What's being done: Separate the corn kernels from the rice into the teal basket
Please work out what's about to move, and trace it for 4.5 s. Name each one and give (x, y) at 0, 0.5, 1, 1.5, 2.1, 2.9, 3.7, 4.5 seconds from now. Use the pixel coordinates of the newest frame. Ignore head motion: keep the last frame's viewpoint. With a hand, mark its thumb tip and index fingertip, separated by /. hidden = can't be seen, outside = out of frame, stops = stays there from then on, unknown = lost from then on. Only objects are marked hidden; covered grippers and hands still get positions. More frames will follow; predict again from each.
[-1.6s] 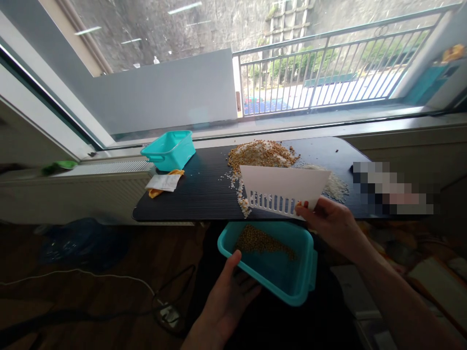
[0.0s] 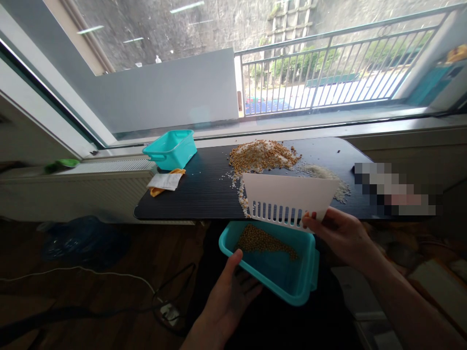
white slotted plastic scraper: (287, 199) (284, 195) (282, 197) (289, 197) (300, 192) (323, 182) (326, 170) (277, 188)
right hand: (302, 219)/(304, 223) (296, 213)/(299, 215) (296, 213)/(300, 214) (300, 216)/(305, 216) (299, 211)/(303, 216) (322, 203)/(334, 214) (324, 191)/(327, 201) (290, 204)/(295, 212)

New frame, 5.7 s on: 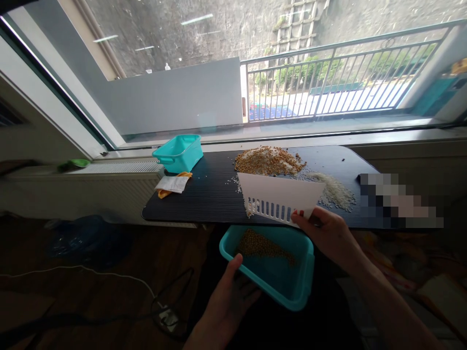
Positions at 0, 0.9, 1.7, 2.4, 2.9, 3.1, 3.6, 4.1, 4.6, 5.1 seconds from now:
white slotted plastic scraper: (278, 198) (266, 203) (275, 198) (272, 201) (287, 194) (273, 201) (294, 197) (290, 196) (334, 184) (278, 196)
right hand: (292, 215)/(295, 221) (283, 218)/(282, 221) (290, 212)/(292, 217) (287, 215)/(287, 218) (298, 211)/(302, 216) (285, 219)/(286, 223) (299, 215)/(303, 220) (289, 216)/(295, 225) (329, 206)/(337, 215) (287, 216)/(287, 215)

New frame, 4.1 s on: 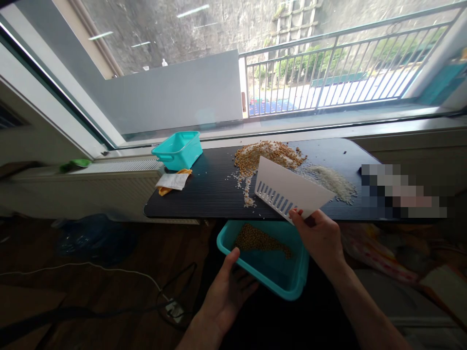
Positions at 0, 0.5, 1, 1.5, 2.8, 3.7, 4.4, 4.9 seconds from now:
teal basket with corn kernels: (263, 258) (264, 259) (263, 258) (254, 257) (255, 256) (256, 257) (253, 253) (262, 258)
white slotted plastic scraper: (290, 190) (334, 176) (278, 190) (267, 192) (296, 184) (322, 172) (326, 173) (304, 177)
left hand: (237, 247)/(249, 250) (238, 246)/(248, 250) (234, 247)/(247, 250) (228, 248)/(240, 251) (228, 249)/(240, 251) (233, 249)/(242, 253) (240, 254)/(240, 247) (235, 247)/(248, 250)
right hand: (289, 210)/(295, 219) (329, 199)/(338, 208) (287, 209)/(287, 209) (276, 209)/(278, 212) (295, 203)/(302, 214) (320, 191)/(324, 202) (330, 192)/(330, 199) (310, 195)/(313, 200)

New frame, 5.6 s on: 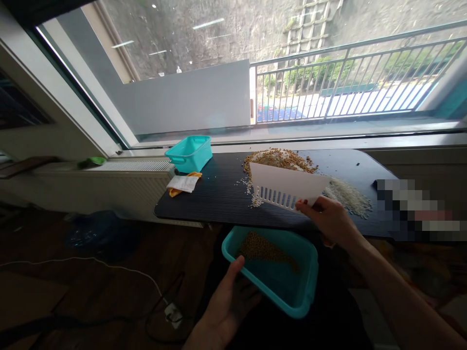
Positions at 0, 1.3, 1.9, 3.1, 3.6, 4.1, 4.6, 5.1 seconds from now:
teal basket with corn kernels: (271, 269) (270, 268) (258, 264) (265, 270) (279, 273) (277, 271) (277, 270) (281, 269)
white slotted plastic scraper: (286, 188) (281, 198) (295, 190) (362, 184) (308, 165) (294, 165) (288, 172) (288, 181)
left hand: (241, 255)/(253, 260) (241, 255)/(252, 259) (231, 254)/(241, 257) (240, 259)/(249, 262) (250, 255)/(262, 268) (248, 250)/(256, 256) (247, 250)/(259, 258) (251, 251)/(265, 257)
right hand: (297, 202)/(299, 209) (294, 213)/(297, 218) (303, 207)/(304, 210) (360, 200)/(368, 214) (320, 175)/(319, 179) (307, 175)/(305, 178) (302, 181)/(301, 184) (303, 188)/(301, 191)

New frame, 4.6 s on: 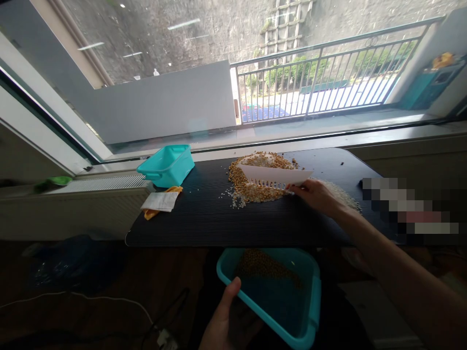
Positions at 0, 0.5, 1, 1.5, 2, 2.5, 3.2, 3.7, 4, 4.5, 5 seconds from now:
teal basket with corn kernels: (271, 293) (275, 292) (281, 288) (263, 285) (267, 292) (349, 299) (362, 307) (213, 299) (227, 283) (277, 298) (277, 298)
white slotted plastic scraper: (274, 178) (275, 189) (278, 189) (322, 229) (291, 227) outside (442, 250) (344, 217) (338, 211) (315, 206) (310, 209)
left hand: (236, 274)/(251, 278) (241, 276)/(257, 278) (248, 271)/(263, 278) (237, 270)/(251, 276) (232, 281)/(244, 280) (304, 280)/(312, 285) (310, 279)/(320, 285) (193, 305)/(201, 293) (206, 287)/(214, 281) (243, 283)/(255, 283) (243, 283)/(257, 285)
right hand: (289, 187)/(289, 190) (291, 197)/(289, 199) (294, 199)/(291, 199) (336, 249)/(337, 253) (301, 258)/(296, 252) outside (465, 296)/(464, 293) (347, 249)/(342, 249) (343, 244)/(339, 243) (335, 229)/(336, 236) (333, 231)/(331, 234)

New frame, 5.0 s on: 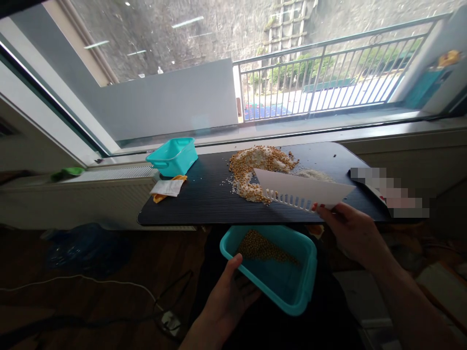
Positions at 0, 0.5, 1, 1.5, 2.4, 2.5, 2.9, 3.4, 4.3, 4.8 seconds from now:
teal basket with corn kernels: (269, 266) (271, 269) (270, 268) (270, 267) (279, 265) (283, 263) (284, 262) (282, 261) (269, 258) (271, 258)
white slotted plastic scraper: (299, 191) (293, 176) (267, 179) (261, 181) (261, 181) (269, 174) (283, 178) (288, 186) (300, 203) (304, 206)
left hand: (240, 253)/(253, 258) (240, 253)/(253, 258) (239, 252)/(253, 258) (239, 252)/(252, 258) (250, 252)/(259, 256) (254, 253)/(263, 256) (257, 252)/(265, 254) (254, 253)/(262, 255) (244, 256)/(253, 255) (244, 256)/(254, 255)
right hand: (317, 206)/(316, 212) (309, 186)/(308, 188) (283, 184)/(282, 186) (277, 186)/(273, 185) (279, 184)/(276, 183) (282, 182)/(279, 182) (295, 190)/(293, 188) unknown

